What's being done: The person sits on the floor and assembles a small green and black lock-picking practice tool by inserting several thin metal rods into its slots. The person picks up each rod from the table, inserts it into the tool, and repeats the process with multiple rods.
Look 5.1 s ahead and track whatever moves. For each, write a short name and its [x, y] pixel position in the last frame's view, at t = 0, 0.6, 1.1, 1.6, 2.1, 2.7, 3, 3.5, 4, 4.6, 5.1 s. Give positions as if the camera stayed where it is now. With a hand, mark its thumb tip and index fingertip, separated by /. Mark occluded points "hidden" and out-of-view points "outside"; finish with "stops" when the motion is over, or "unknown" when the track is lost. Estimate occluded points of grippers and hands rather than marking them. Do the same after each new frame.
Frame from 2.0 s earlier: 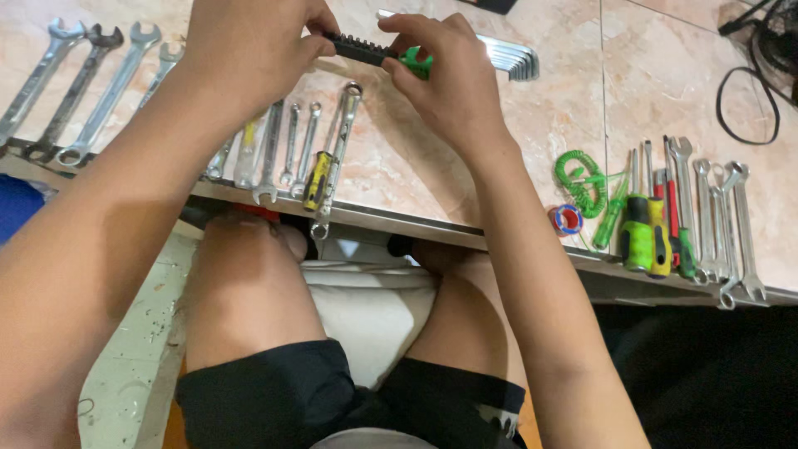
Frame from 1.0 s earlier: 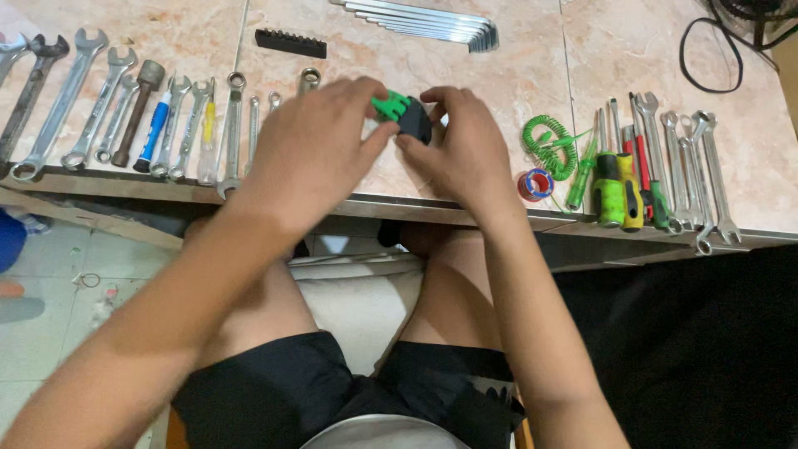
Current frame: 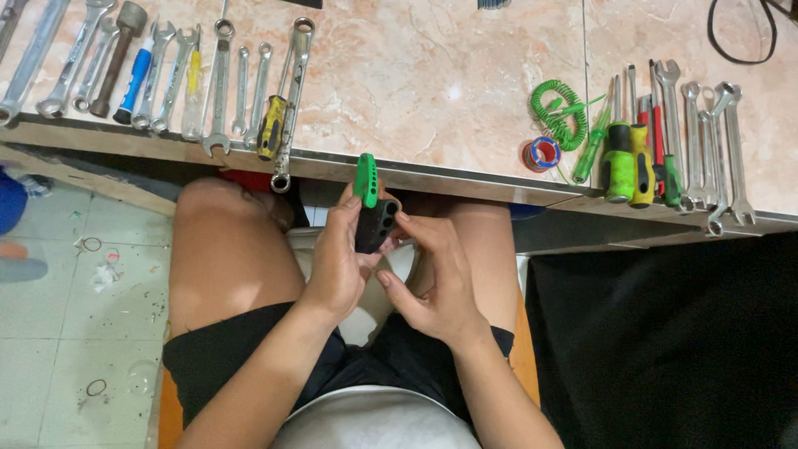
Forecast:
green and black hex key holder: [372, 206] [403, 85] [390, 84] [397, 103] [373, 144] [371, 169] [380, 187] [386, 188] stops
tiny thin hex key: hidden hidden hidden [459, 35] [430, 134] [433, 161] [419, 168] [416, 166] [409, 172] [409, 171] [402, 175]
longer silver hex key: hidden hidden outside [452, 7] [475, 22] stops
left hand: [349, 203]/[379, 189] [380, 70]/[413, 75] [369, 73]/[398, 72] [377, 88]/[407, 91] [350, 129]/[383, 136] [351, 157]/[383, 157] [366, 168]/[392, 178] [377, 177]/[399, 183] [378, 178]/[402, 176] [386, 188]/[403, 165] [385, 189]/[400, 175]
right hand: [382, 273]/[401, 216] [509, 25]/[503, 5] [491, 11]/[491, 4] [481, 60]/[480, 47] [438, 157]/[449, 130] [442, 161]/[450, 149] [431, 173]/[434, 155] [432, 181]/[436, 165] [425, 192]/[427, 167] [428, 189]/[425, 166] [409, 179]/[421, 191]

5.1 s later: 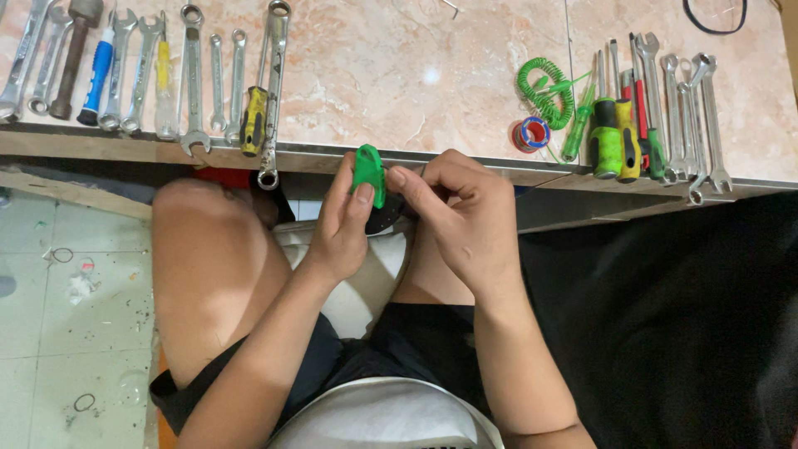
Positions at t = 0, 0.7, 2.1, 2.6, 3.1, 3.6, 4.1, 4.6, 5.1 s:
tiny thin hex key: [387, 171] [390, 172] [398, 174] [401, 178] [395, 176] [398, 179] [398, 178] [399, 180] [410, 184]
left hand: [369, 186]/[383, 170] [367, 182]/[384, 176] [366, 185]/[379, 175] [369, 190]/[382, 181] [363, 185]/[377, 175] [366, 188]/[381, 179] [364, 183]/[375, 177] [368, 187]/[377, 180] [385, 196]/[385, 182]
right hand: [394, 175]/[407, 186] [404, 178]/[399, 191] [416, 183]/[428, 129] [415, 177]/[415, 176] [415, 185]/[423, 178] [408, 205]/[418, 178] [414, 190]/[436, 157] [437, 186]/[428, 171] [427, 173]/[411, 195]

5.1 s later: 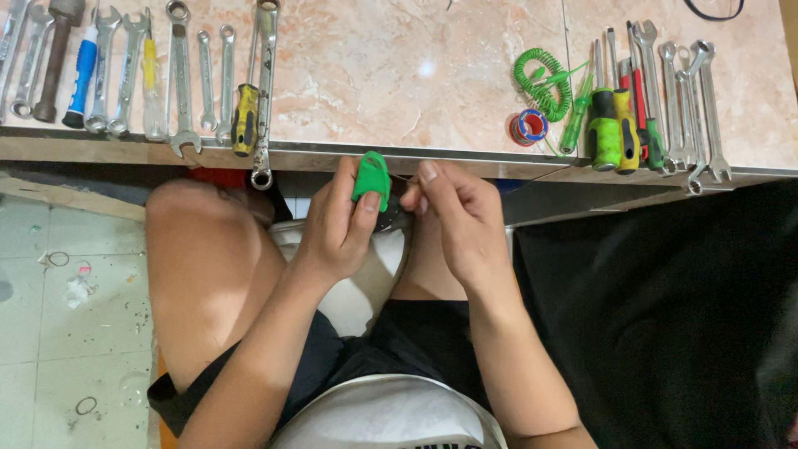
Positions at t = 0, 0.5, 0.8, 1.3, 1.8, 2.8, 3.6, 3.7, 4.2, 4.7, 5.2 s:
left hand: [376, 191]/[376, 177] [371, 191]/[374, 174] [371, 189]/[375, 170] [368, 189]/[372, 178] [374, 194]/[373, 183] [368, 195]/[377, 188] [378, 200]/[379, 184] [381, 205]/[379, 179] [378, 201]/[378, 186] [373, 198]/[368, 183] [386, 204]/[377, 186]
right hand: [419, 167]/[403, 190] [406, 180]/[404, 195] [413, 201]/[418, 180] [420, 194]/[442, 168] [422, 203]/[427, 190] [416, 194]/[417, 167] [413, 207]/[418, 196] [420, 204]/[422, 199] [408, 212]/[411, 188] [425, 193]/[441, 173] [418, 192]/[409, 215]

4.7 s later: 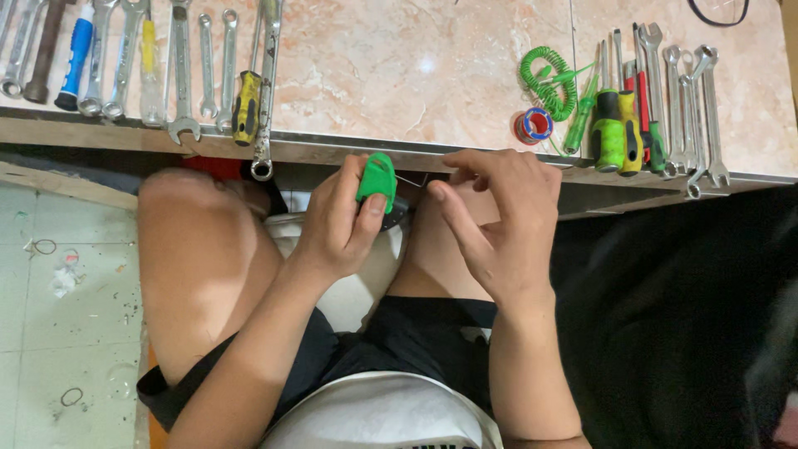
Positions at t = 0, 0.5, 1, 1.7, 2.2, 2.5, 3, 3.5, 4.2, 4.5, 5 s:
tiny thin hex key: [410, 182] [416, 187] [411, 185] [405, 176] [397, 178] [392, 175] [395, 172] [403, 181] [407, 184] [412, 193] [412, 196]
right hand: [437, 190]/[454, 170] [428, 188]/[418, 212] [410, 200]/[426, 186] [415, 186]/[427, 173] [438, 177]/[422, 155] [409, 193]/[410, 175] [410, 178]/[422, 153] [403, 200]/[411, 215] [423, 197]/[430, 191] [429, 202]/[429, 202] [410, 211]/[417, 213]

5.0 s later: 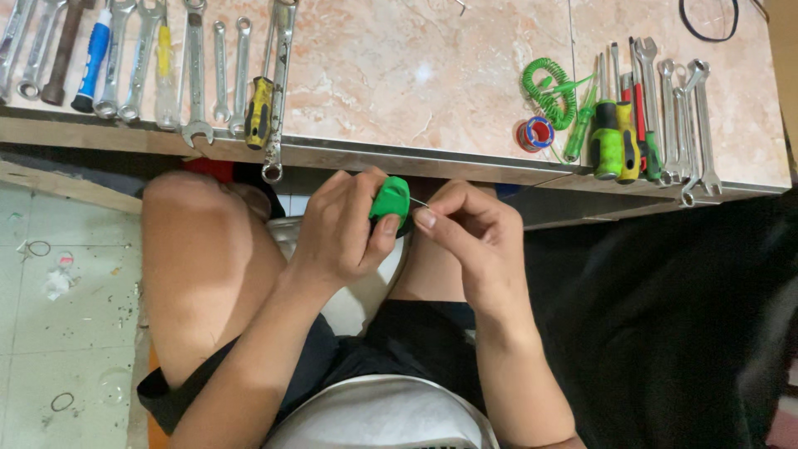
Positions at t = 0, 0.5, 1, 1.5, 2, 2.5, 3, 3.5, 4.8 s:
right hand: [418, 217]/[425, 219] [416, 212]/[426, 191] [433, 204]/[466, 181] [427, 222]/[438, 195] [431, 207]/[429, 199] [428, 218]/[437, 213] [428, 218]/[440, 204] [430, 203]/[457, 185] [434, 205]/[446, 198]

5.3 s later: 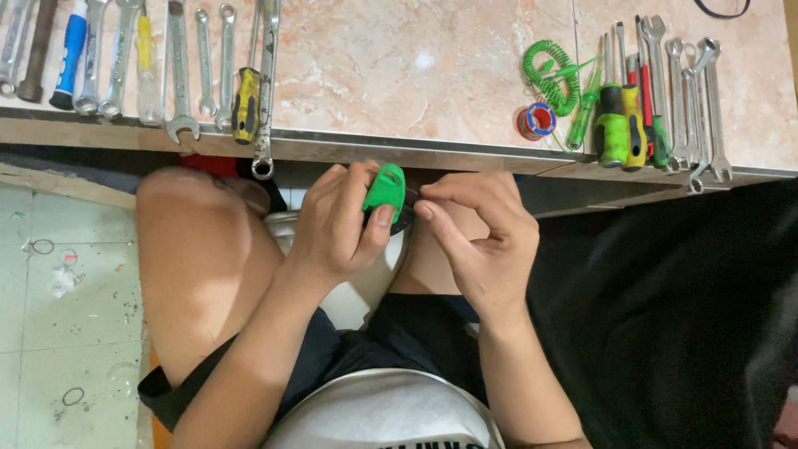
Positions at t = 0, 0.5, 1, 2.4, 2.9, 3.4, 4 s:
right hand: [423, 208]/[436, 194] [429, 206]/[441, 191] [426, 204]/[432, 195] [432, 203]/[442, 189] [417, 211]/[422, 203] [422, 210]/[429, 191] [433, 197]/[427, 201]

